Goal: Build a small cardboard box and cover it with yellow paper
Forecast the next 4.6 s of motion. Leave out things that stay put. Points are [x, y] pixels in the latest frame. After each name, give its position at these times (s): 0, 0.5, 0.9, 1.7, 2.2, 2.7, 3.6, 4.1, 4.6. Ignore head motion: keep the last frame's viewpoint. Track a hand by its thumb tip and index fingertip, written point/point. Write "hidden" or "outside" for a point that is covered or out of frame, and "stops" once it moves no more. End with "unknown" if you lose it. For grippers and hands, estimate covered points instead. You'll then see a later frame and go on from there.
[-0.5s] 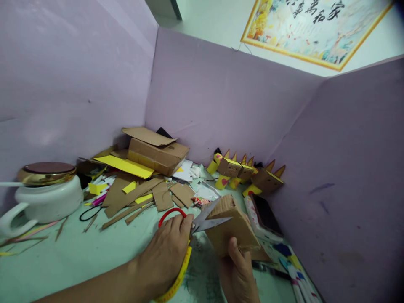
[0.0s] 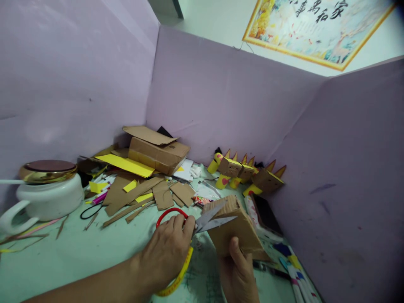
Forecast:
small cardboard box: [232, 226] [232, 227] [232, 227] [225, 225] [222, 225] [223, 224] [224, 221] [216, 234] [199, 227]
red and yellow scissors: [191, 230] [192, 231] [193, 230] [190, 232] [188, 233] [189, 232] [170, 203] [159, 197] [147, 204]
left hand: [179, 233]/[191, 226] [181, 232]/[190, 230] [179, 235]/[190, 234] [181, 241]/[194, 225] [175, 236]/[195, 211] [176, 233]/[196, 212] [172, 206]/[174, 203] [167, 205]/[169, 186] [191, 245]/[192, 199]
right hand: [235, 232]/[239, 218] [234, 232]/[242, 218] [234, 231]/[240, 218] [232, 239]/[245, 213] [227, 240]/[242, 214] [227, 236]/[242, 213] [235, 227]/[235, 208] [230, 216]/[211, 217] [217, 231]/[221, 209]

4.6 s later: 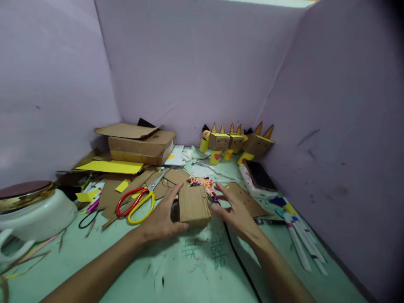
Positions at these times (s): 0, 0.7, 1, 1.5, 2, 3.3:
small cardboard box: [194, 205] [192, 203] [185, 203] [185, 194] [189, 198] [189, 196]
left hand: [189, 223]/[183, 182] [183, 212]/[181, 181] [162, 206]/[179, 182] [189, 208]/[169, 185] [187, 219]/[173, 182] [185, 210]/[173, 181]
right hand: [209, 205]/[212, 184] [196, 218]/[207, 177] [216, 201]/[218, 179] [184, 228]/[204, 185] [197, 212]/[196, 194] unknown

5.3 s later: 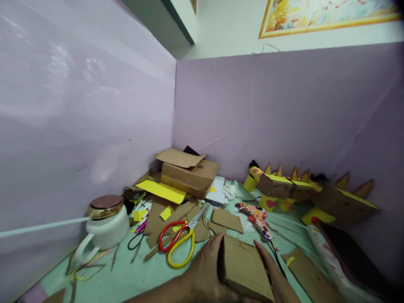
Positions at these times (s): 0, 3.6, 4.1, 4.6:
small cardboard box: [245, 268] [247, 239] stops
large printed cardboard box: [189, 177] [204, 156] stops
large flat cardboard sheet: [181, 157] [181, 157] [181, 157] [180, 241]
left hand: outside/[233, 238] [184, 161]/[183, 161] [186, 183]/[184, 178] [163, 212]/[162, 217]
right hand: [248, 290]/[254, 241] [218, 172]/[216, 167] [236, 179]/[237, 171] [301, 270]/[300, 257]

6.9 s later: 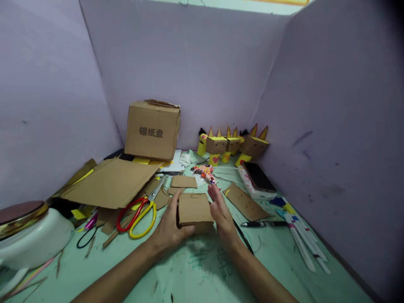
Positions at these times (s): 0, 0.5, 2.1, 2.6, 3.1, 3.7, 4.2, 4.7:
small cardboard box: [195, 212] [195, 213] [199, 214] [199, 207] [195, 217] [190, 212] [195, 214] [181, 201]
left hand: [195, 227]/[178, 191] [192, 203]/[183, 188] [181, 191]/[184, 183] [194, 211]/[187, 186] [185, 196]/[183, 188] [181, 194]/[182, 188] [184, 194]/[186, 189] [168, 188]/[181, 187]
right hand: [210, 206]/[211, 185] [198, 201]/[202, 188] [209, 197]/[199, 197] [224, 187]/[203, 191] [208, 207]/[202, 196] [207, 208]/[215, 219] [228, 196]/[228, 217] [223, 201]/[227, 220]

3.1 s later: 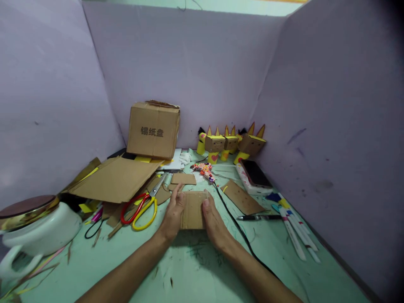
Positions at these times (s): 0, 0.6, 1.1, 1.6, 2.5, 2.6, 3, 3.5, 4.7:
small cardboard box: [193, 210] [189, 206] [194, 207] [181, 196] [178, 197] [179, 198] [184, 192] [182, 194] [182, 204]
left hand: [183, 190]/[182, 183] [179, 188]/[181, 183] [183, 188]/[185, 184] [168, 183]/[180, 182] [168, 184]/[164, 178] unknown
right hand: [205, 200]/[199, 190] [204, 200]/[211, 211] [223, 189]/[224, 208] [219, 194]/[222, 211] [198, 209]/[198, 204] [198, 210]/[196, 208] [197, 208]/[195, 212] [202, 209]/[199, 212] [198, 212]/[196, 216]

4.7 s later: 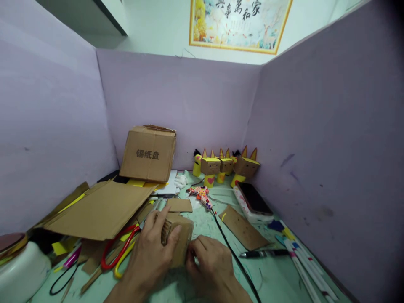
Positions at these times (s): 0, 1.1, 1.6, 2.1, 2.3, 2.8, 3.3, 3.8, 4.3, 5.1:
small cardboard box: [177, 240] [160, 221] [171, 227] [188, 237] [188, 239] [186, 238] [185, 238] [197, 237] [195, 237] [192, 234]
left hand: [175, 225]/[171, 205] [149, 202]/[156, 200] [161, 211]/[166, 208] [181, 238]/[180, 217] [188, 251]/[186, 222] [189, 251]/[192, 228] [188, 255]/[181, 214] [189, 252]/[185, 213] [188, 251]/[180, 214] [184, 236]/[181, 216]
right hand: [195, 250]/[192, 256] [200, 289]/[203, 293] [192, 250]/[196, 215] [192, 255]/[192, 237] [191, 264]/[191, 245] [193, 261]/[191, 246] [198, 258]/[203, 211] [200, 235]/[198, 213] [203, 236]/[206, 207] [198, 237]/[201, 222]

